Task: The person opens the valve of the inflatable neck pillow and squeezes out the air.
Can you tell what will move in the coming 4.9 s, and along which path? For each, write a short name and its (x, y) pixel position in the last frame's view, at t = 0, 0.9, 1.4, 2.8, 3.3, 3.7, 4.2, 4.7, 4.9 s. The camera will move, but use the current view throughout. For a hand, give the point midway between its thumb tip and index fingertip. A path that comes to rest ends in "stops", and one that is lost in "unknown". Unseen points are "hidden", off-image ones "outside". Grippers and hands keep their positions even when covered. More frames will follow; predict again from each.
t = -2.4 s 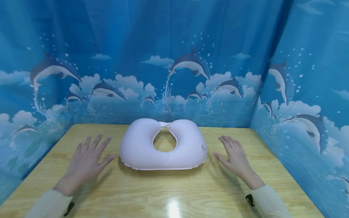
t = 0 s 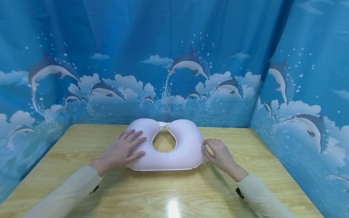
left hand: (145, 146) (144, 147) (144, 147) (164, 151) (181, 153) (188, 150) (189, 151) unknown
right hand: (202, 147) (202, 149) (207, 147) (198, 150) (197, 151) (196, 152) stops

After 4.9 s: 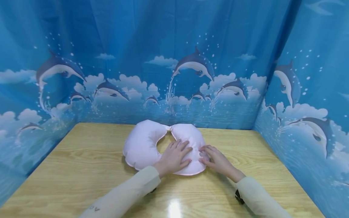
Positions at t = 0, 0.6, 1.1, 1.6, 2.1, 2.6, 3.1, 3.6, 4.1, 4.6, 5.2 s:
left hand: (191, 154) (191, 155) (191, 156) (190, 157) (190, 158) (190, 159) (189, 160) stops
right hand: (199, 156) (198, 157) (198, 157) (198, 158) (197, 159) (197, 160) (197, 161) stops

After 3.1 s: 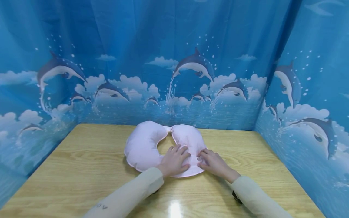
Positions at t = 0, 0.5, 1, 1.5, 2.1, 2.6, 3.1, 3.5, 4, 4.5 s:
left hand: (189, 160) (189, 161) (189, 162) (189, 162) (189, 163) (187, 163) (176, 150) (160, 136) (155, 136) (155, 139)

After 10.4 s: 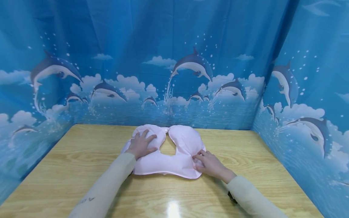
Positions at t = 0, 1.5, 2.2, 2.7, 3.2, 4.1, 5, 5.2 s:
left hand: (156, 143) (156, 147) (157, 146) (158, 147) (158, 147) (152, 148) (150, 159) (151, 158)

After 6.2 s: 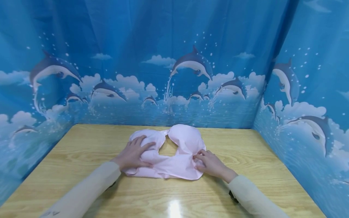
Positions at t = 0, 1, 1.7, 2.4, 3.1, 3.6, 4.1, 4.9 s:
left hand: (154, 154) (154, 152) (154, 153) (148, 160) (151, 156) (152, 155) (155, 149) (157, 151)

